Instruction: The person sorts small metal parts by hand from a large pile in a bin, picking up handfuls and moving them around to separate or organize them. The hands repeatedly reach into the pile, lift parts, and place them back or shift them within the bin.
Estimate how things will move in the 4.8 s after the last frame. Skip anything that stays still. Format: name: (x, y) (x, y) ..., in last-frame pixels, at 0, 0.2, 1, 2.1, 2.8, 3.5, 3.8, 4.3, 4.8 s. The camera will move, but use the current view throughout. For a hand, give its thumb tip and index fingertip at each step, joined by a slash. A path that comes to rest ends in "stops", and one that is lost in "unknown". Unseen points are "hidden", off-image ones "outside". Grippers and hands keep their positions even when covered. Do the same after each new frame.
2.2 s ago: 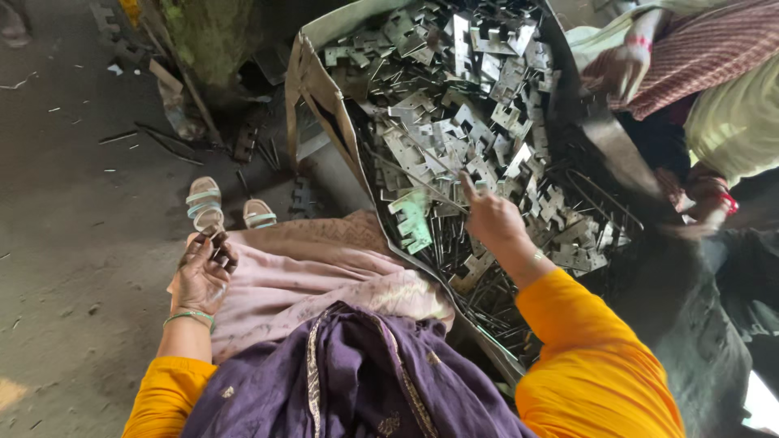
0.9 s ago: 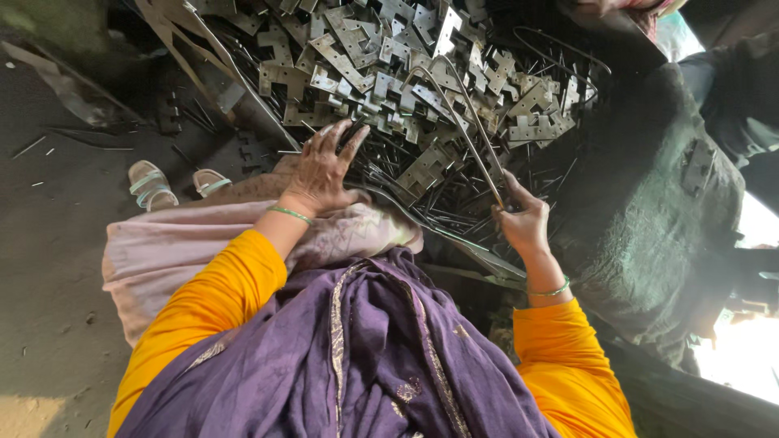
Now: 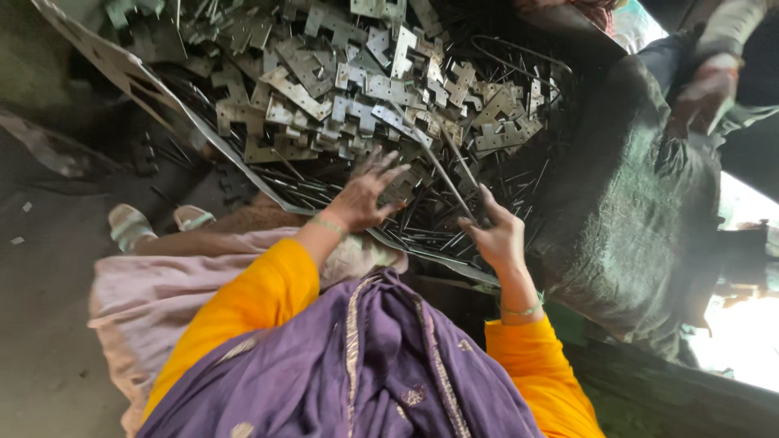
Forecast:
long metal tongs: (448, 168) (444, 161) (469, 212) (222, 133) hidden hidden hidden hidden hidden
left hand: (403, 208)/(410, 161) (381, 196)/(370, 150) (383, 195)/(355, 141) (346, 197)/(335, 166) (354, 186)/(338, 153) (368, 198)/(359, 162) (359, 186)/(349, 156) stops
right hand: (462, 221)/(482, 184) (438, 186)/(461, 159) (482, 262)/(498, 220) (238, 175)/(249, 133) (414, 263)/(412, 247) (414, 286)/(409, 270) (398, 272)/(390, 260) (377, 251)/(374, 234) (380, 252)/(376, 234)

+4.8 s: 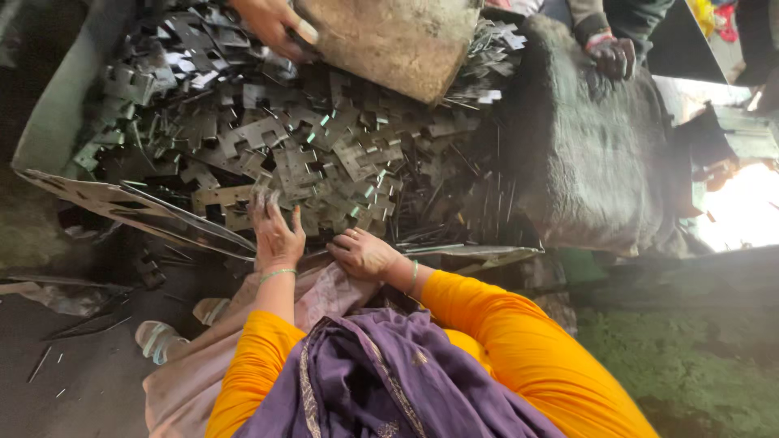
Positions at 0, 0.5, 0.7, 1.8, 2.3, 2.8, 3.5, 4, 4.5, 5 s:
left hand: (296, 208)/(274, 191) (296, 207)/(276, 188) (295, 206)/(273, 190) (290, 203)/(271, 186) (289, 203)/(269, 187) (287, 204)/(268, 187) (286, 203)/(268, 187) (286, 202)/(267, 186) (283, 204)/(261, 188) (278, 215)/(257, 199)
right hand: (341, 263)/(329, 247) (340, 261)/(330, 247) (340, 262)/(329, 247) (334, 262)/(324, 245) (333, 263)/(323, 245) (331, 263)/(321, 245) (390, 231)/(384, 211) (389, 232)/(386, 215) (495, 64)/(554, 35) (472, 123)/(503, 86)

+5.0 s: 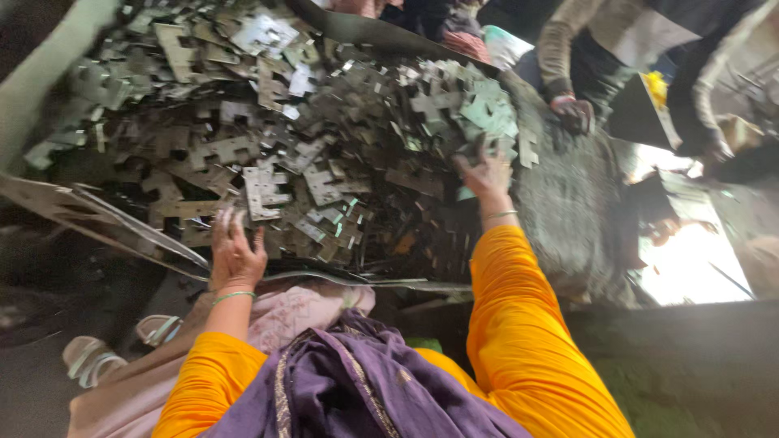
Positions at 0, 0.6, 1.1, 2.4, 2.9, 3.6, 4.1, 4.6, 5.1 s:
notched metal hinge plate: hidden hidden hidden hidden (286, 203) (335, 252) (293, 233) (333, 263) (424, 208)
notched metal hinge plate: hidden hidden hidden hidden hidden (424, 178) (460, 243) (357, 241) (422, 204)
left hand: (259, 226)/(239, 208) (267, 222)/(247, 203) (265, 221)/(246, 204) (318, 237)/(321, 222) (267, 190)/(278, 187) (345, 258)/(344, 259) (292, 211)/(295, 209) (340, 241)/(356, 231) (354, 264)/(345, 229)
right hand: (453, 159)/(483, 130) (464, 193)/(477, 185) (446, 265)/(457, 239) (435, 235)/(450, 200) (387, 203)/(374, 184) (461, 176)/(468, 178) (470, 209)/(471, 201) (389, 264)/(388, 253) (456, 229)/(455, 215)

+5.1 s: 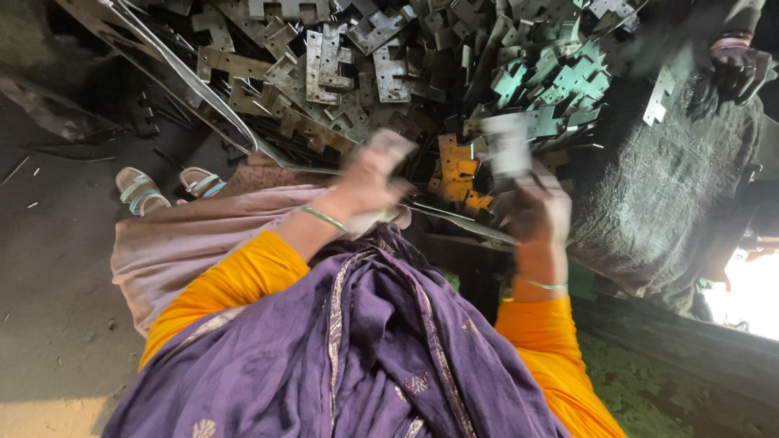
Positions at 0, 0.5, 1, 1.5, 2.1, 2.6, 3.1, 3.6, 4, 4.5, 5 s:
notched metal hinge plate: (509, 146) (640, 170) (637, 181) (637, 181) (637, 181) hidden hidden hidden hidden hidden hidden
notched metal hinge plate: (509, 141) (644, 167) (646, 183) (646, 183) (646, 183) hidden hidden hidden hidden hidden hidden
notched metal hinge plate: hidden hidden (320, 81) (291, 140) (298, 121) (408, 167) (642, 171) (629, 179) stops
notched metal hinge plate: hidden hidden hidden (493, 161) (480, 149) (441, 145) (644, 171) (637, 181) stops
notched metal hinge plate: hidden hidden hidden hidden hidden (357, 126) (359, 132) (263, 86) (315, 133) (289, 143) (282, 149)
notched metal hinge plate: hidden hidden hidden hidden hidden hidden hidden hidden (425, 167) (446, 171) (445, 180)
left hand: (404, 186)/(405, 146) (328, 135)/(331, 139) (326, 132)/(311, 42) (301, 140)/(301, 141) (320, 110)/(332, 124) (418, 179)/(412, 152) (371, 169)/(372, 147) (213, 55)/(249, 61) (320, 151)/(311, 142) (310, 146)/(308, 150) (300, 150)/(303, 148)
right hand: (524, 182)/(528, 166) (613, 175)/(639, 151) (438, 164)/(457, 128) (498, 164)/(505, 144) (481, 150)/(492, 118) (449, 182)/(452, 147) (622, 189)/(644, 168) (414, 180)/(411, 147) (424, 174)/(420, 163) (453, 169)/(458, 150) (446, 185)/(440, 154)

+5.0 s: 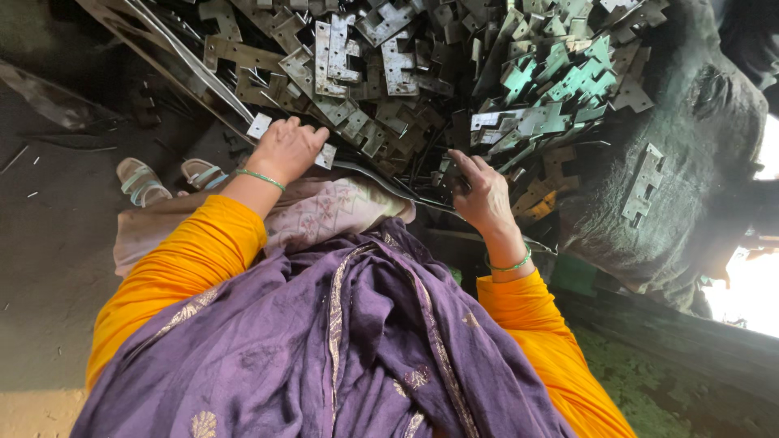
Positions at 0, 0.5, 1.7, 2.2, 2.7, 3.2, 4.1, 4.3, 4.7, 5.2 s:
notched metal hinge plate: (292, 140) (310, 88) (687, 185) (656, 193) (656, 193) (656, 193) (656, 193) (656, 193) hidden hidden
notched metal hinge plate: (456, 176) (471, 128) (690, 185) (664, 197) (664, 197) (664, 197) (664, 197) (664, 197) hidden hidden
notched metal hinge plate: (333, 55) (333, 55) (329, 44) (340, 71) (266, 74) (285, 102) (342, 145) (380, 171) (538, 138) (655, 177)
notched metal hinge plate: hidden hidden hidden hidden (585, 113) (548, 121) (420, 125) (386, 171) (543, 135) (660, 174)
left hand: (309, 142)/(312, 140) (330, 102)/(329, 105) (351, 99)/(348, 77) (361, 94)/(348, 70) (288, 98)/(293, 81) (276, 100)/(279, 97) (333, 117)/(354, 110) (379, 127)/(400, 143) (353, 89)/(325, 15) (358, 88)/(348, 26)
right hand: (455, 182)/(451, 150) (488, 167)/(501, 134) (659, 216)/(692, 191) (500, 156)/(518, 120) (597, 116)/(604, 121) (563, 146)/(574, 151) (417, 162)/(422, 125) (394, 185)/(390, 150) (539, 165)/(549, 143) (632, 188)/(661, 157)

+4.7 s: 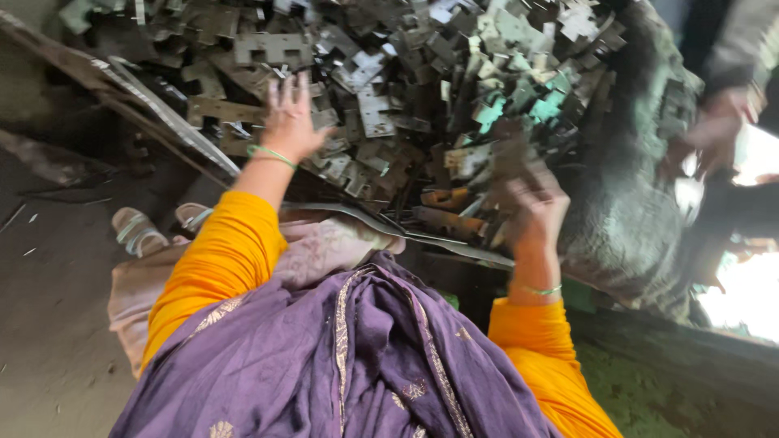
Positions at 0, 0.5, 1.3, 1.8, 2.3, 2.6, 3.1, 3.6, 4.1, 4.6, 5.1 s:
notched metal hinge plate: (511, 158) (630, 184) hidden hidden hidden hidden hidden hidden hidden hidden hidden
notched metal hinge plate: (514, 156) (633, 182) hidden hidden hidden hidden hidden hidden hidden hidden hidden
notched metal hinge plate: hidden (331, 99) (295, 183) (306, 162) (346, 196) (359, 219) (416, 159) (647, 179) (618, 205) hidden hidden
notched metal hinge plate: hidden hidden (450, 159) (484, 169) (389, 178) (375, 207) (419, 154) (649, 177) (624, 206) hidden hidden
notched metal hinge plate: hidden hidden hidden hidden hidden hidden hidden (270, 111) (252, 112) (291, 185) (295, 182)
notched metal hinge plate: hidden hidden hidden hidden hidden hidden hidden hidden hidden (439, 75) (405, 136)
left hand: (335, 129)/(303, 67) (339, 128)/(325, 75) (305, 184)/(314, 180) (317, 169)/(318, 161) (361, 182)/(378, 167) (367, 187)/(394, 197) (393, 192)/(393, 172) (301, 131)/(262, 104) (243, 99)/(239, 55) (300, 185)/(298, 187) (307, 183)/(309, 183)
right hand: (514, 184)/(520, 163) (609, 197)/(631, 165) (455, 158)/(460, 151) (524, 179)/(531, 179) (422, 195)/(416, 176) (398, 217)/(377, 201) (448, 184)/(448, 153) (629, 207)/(654, 177) (426, 96)/(454, 66) (431, 83)/(439, 80) (426, 116)/(430, 109)

